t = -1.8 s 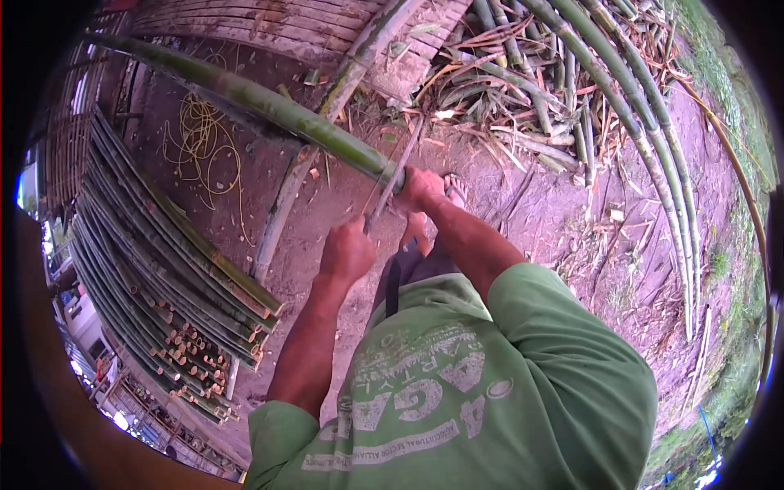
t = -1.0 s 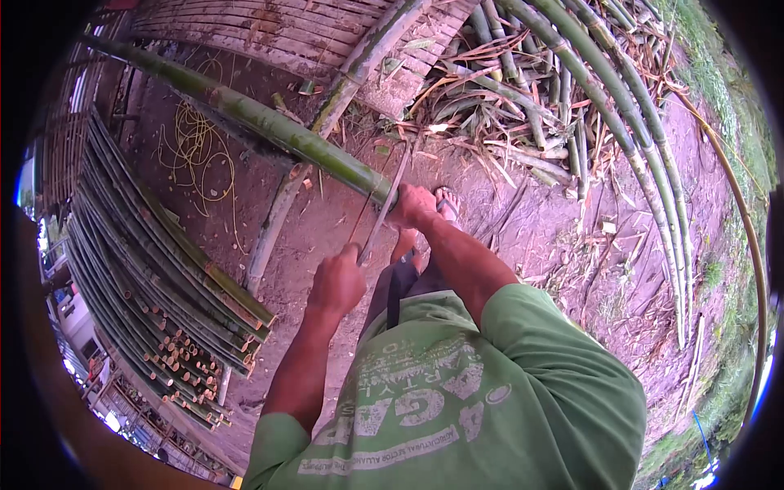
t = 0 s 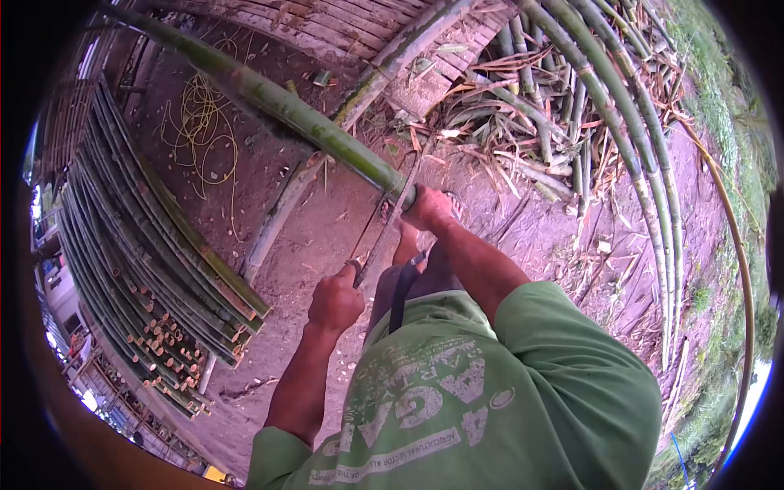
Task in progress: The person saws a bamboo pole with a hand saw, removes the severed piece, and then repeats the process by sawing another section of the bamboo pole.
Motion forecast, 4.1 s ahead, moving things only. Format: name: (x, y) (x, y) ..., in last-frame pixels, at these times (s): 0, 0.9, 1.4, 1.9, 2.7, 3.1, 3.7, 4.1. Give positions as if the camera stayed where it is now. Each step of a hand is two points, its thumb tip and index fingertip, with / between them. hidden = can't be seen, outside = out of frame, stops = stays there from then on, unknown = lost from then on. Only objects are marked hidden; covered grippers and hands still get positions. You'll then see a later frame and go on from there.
hand saw: (391, 216) (404, 192) (401, 216) (393, 212) (400, 218) (406, 228) (353, 279) (329, 302)
green bamboo pole: (270, 97) (274, 106) (278, 101) (262, 119) (287, 104) (290, 81) (258, 88) (213, 80)
mottled green bamboo pole: (409, 196) (409, 196) (415, 197) (403, 202) (426, 176) (433, 165) (453, 120) (354, 156)
left hand: (355, 295)/(352, 281) (370, 251)/(370, 240) (363, 275)/(362, 266) (358, 279)/(355, 266) (362, 288)/(359, 273) (374, 287)/(371, 272) (330, 334)/(330, 325) (329, 347)/(327, 344)
right hand: (404, 218)/(416, 200) (398, 210)/(419, 193) (406, 211)/(421, 193) (401, 216)/(416, 197) (424, 193)/(435, 176) (434, 191)/(443, 172) (450, 144)/(468, 125) (353, 180)/(359, 124)

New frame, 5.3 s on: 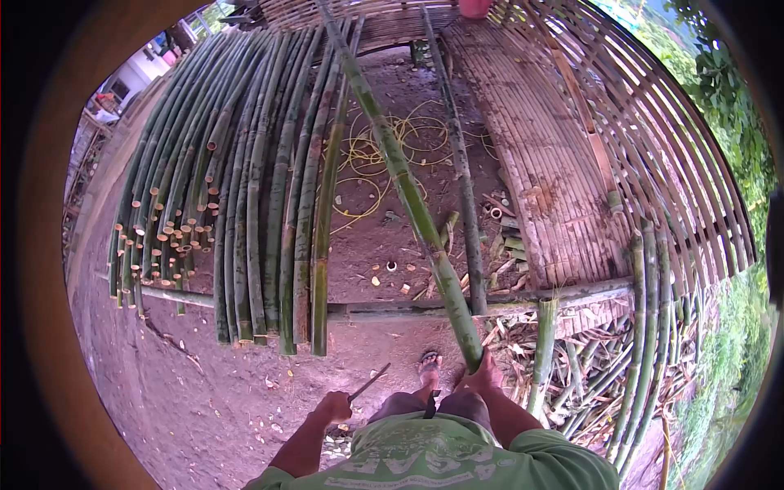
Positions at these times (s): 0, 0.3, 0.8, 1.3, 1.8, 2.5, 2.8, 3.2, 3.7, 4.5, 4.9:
hand saw: (369, 382) (373, 401) (380, 414) (387, 416) (398, 403) (428, 389) (423, 346) (431, 294) (434, 264) (473, 269) (469, 284)
green bamboo pole: (398, 171) (365, 196) (228, 170) (228, 170) (228, 170) (228, 170) (228, 170) (228, 170) (228, 170) (228, 170) hidden
mottled green bamboo pole: (541, 361) (541, 361) (541, 361) (541, 361) (556, 337) (515, 186) (537, 184) (518, 127) (482, 104) (519, 149) (542, 194)
left hand: (347, 411)/(344, 407) (353, 430)/(351, 426) (366, 442)/(363, 437) (371, 447)/(363, 443) (379, 435)/(372, 430) (391, 455)/(380, 459) (394, 411)/(386, 414) (397, 344)/(389, 343) (409, 291)/(406, 289) (440, 291)/(435, 287) (409, 326)/(395, 324)
right hand: (468, 374)/(488, 348) (481, 372)/(495, 343) (294, 399)/(286, 348) (526, 417)/(556, 393) (526, 365)/(535, 356) (513, 384)/(528, 375) (530, 373)/(540, 368) (523, 198)/(537, 194) (509, 273)/(541, 258) (516, 346)/(527, 338) (519, 331)/(530, 327)

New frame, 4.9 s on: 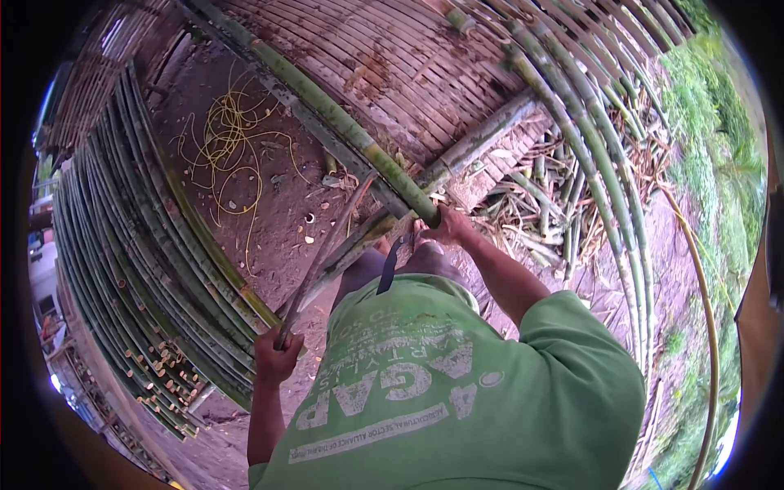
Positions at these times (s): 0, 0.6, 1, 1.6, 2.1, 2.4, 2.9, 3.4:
hand saw: (323, 251) (392, 225) (410, 214) (408, 230) (423, 217) (393, 243) (419, 221) (406, 232)
mottled green bamboo pole: (325, 108) (309, 98) (316, 99) (323, 120) (327, 121) (328, 120) (331, 120) (335, 120)
left hand: (299, 334)/(288, 342) (351, 274)/(345, 275) (359, 269)/(357, 268) (360, 280)/(357, 279) (373, 270)/(370, 271) (346, 290)/(345, 290) (366, 274)/(364, 275) (366, 274)/(368, 268)
right hand: (423, 233)/(437, 215) (423, 205)/(438, 214) (430, 201)/(440, 212) (432, 240)/(435, 235) (432, 239)/(437, 232) (433, 239)/(436, 232) (435, 239)/(440, 230) (430, 235)/(438, 230)

